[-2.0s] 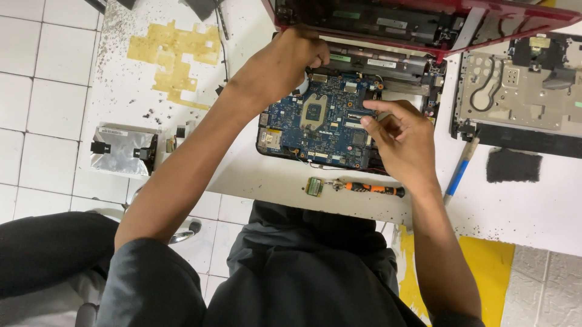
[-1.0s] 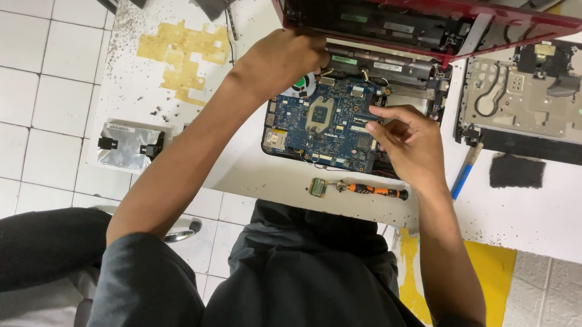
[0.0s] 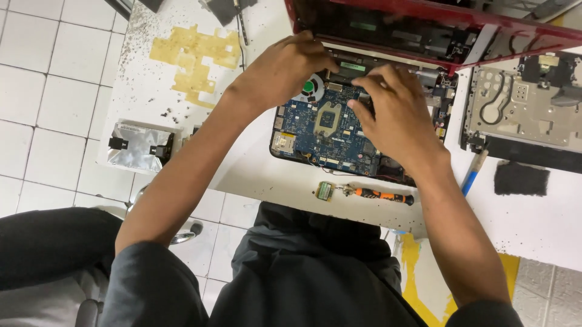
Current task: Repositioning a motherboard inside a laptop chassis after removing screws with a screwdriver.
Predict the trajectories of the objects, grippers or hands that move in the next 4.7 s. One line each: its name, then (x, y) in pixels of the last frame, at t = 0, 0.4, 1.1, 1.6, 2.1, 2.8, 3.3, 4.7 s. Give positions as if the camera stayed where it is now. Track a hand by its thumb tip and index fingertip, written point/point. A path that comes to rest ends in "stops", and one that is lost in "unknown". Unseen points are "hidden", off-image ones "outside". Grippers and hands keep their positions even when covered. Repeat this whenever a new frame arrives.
left hand: (301, 64)/(332, 70) (283, 73)/(312, 68) (314, 71)/(319, 67) (331, 72)/(320, 65) (310, 68)/(308, 68) (299, 70)/(305, 69) (297, 70)/(311, 68) (301, 73)/(298, 65)
right hand: (350, 107)/(356, 82) (332, 115)/(354, 89) (322, 110)/(354, 91) (324, 111)/(344, 85) (325, 92)/(332, 86) (323, 93)/(336, 88) (323, 93)/(332, 86) (327, 93)/(345, 78)

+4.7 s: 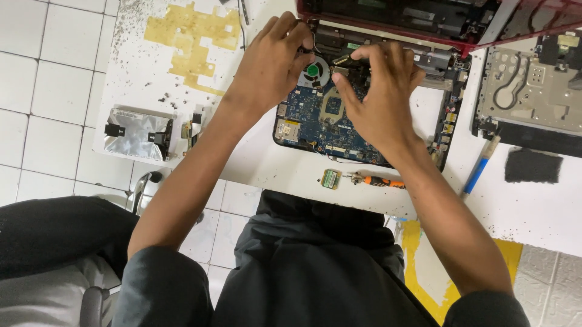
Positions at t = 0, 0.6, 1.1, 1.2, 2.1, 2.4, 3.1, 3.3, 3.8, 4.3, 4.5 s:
left hand: (309, 54)/(306, 45) (296, 151)/(296, 117) (301, 142)/(294, 124) (301, 143)/(294, 127) (301, 141)/(288, 137) (303, 144)/(306, 148) (297, 135)/(306, 140) (301, 137)/(308, 141) (295, 136)/(298, 144) stops
right hand: (336, 76)/(355, 59) (376, 153)/(394, 128) (393, 148)/(397, 133) (399, 149)/(401, 134) (389, 149)/(384, 137) stops

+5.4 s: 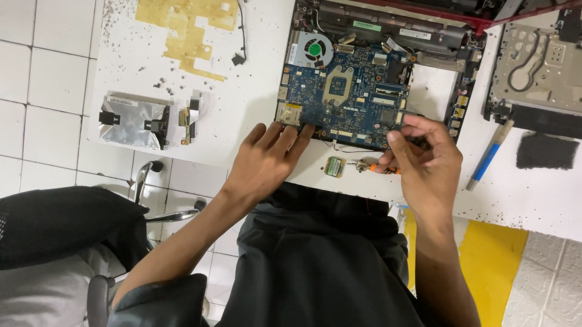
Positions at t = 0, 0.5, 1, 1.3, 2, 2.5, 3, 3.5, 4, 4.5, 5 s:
left hand: (300, 134)/(310, 131) (292, 129)/(301, 138) (287, 129)/(295, 146) (286, 132)/(294, 151) (288, 135)/(294, 154) (282, 130)/(291, 145) (285, 131)/(291, 141) (288, 134)/(295, 141) (295, 151)/(299, 149) (309, 162)/(330, 145) (321, 166)/(328, 142)

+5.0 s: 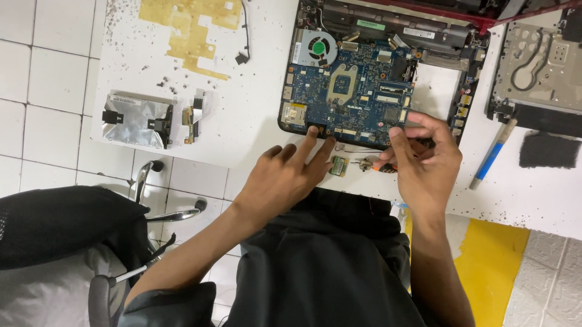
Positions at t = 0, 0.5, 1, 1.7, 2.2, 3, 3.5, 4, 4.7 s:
left hand: (325, 164)/(332, 141) (321, 163)/(328, 149) (295, 136)/(293, 121) (283, 125)/(276, 99) (293, 132)/(298, 121) (307, 128)/(306, 124) (289, 123)/(286, 104) (294, 121)/(295, 114) (347, 100)/(348, 74)
right hand: (398, 130)/(408, 115) (389, 135)/(400, 119) (385, 128)/(392, 126) (311, 126)/(313, 125) (330, 122)/(327, 125) (323, 133)/(319, 132) (377, 131)/(397, 103) (386, 141)/(408, 112) (425, 69)/(436, 43)

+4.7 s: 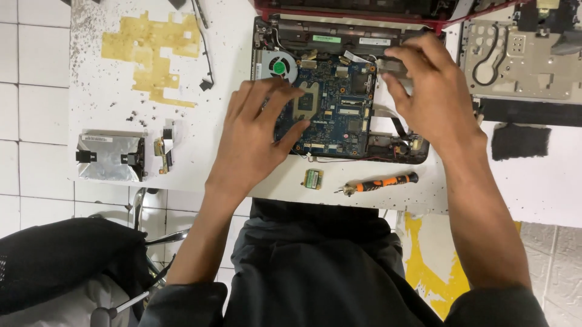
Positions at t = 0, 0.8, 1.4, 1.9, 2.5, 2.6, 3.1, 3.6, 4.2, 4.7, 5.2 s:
laptop cable with white label: (356, 58) (370, 58) (365, 60) (362, 62) (361, 65) stops
left hand: (306, 117)/(300, 94) (329, 59)/(361, 50) (393, 41)/(403, 41) (301, 97)/(299, 89) (292, 87)/(285, 73) (295, 66)/(298, 59) (299, 50)/(299, 50) (284, 53)/(280, 63) (262, 58)/(285, 57) (254, 60)/(277, 58) (262, 62)/(275, 56)
right hand: (384, 77)/(389, 52) (396, 72)/(401, 60) (386, 71)/(398, 54) (384, 73)/(388, 56) (360, 76)/(367, 58) (361, 77)/(367, 62) (366, 74)/(370, 62) (364, 76)/(370, 64) stops

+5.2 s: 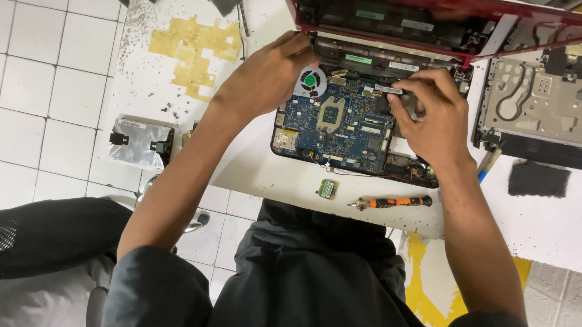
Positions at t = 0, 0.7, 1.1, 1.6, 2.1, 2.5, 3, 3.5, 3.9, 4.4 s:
left hand: (294, 71)/(307, 67) (304, 80)/(321, 70) (313, 79)/(325, 68) (322, 84)/(325, 73) (328, 82)/(333, 65) (334, 76)/(339, 75) (337, 90)/(341, 71) (287, 132)/(298, 88) (277, 144)/(290, 100) (280, 153)/(299, 103)
right hand: (387, 99)/(396, 85) (388, 99)/(397, 84) (388, 99)/(397, 84) (391, 98)/(401, 83) (392, 94)/(401, 84) (390, 96)/(401, 84) (390, 93)/(402, 82) (390, 92)/(408, 82) (390, 93)/(402, 83) (374, 171)/(385, 84)

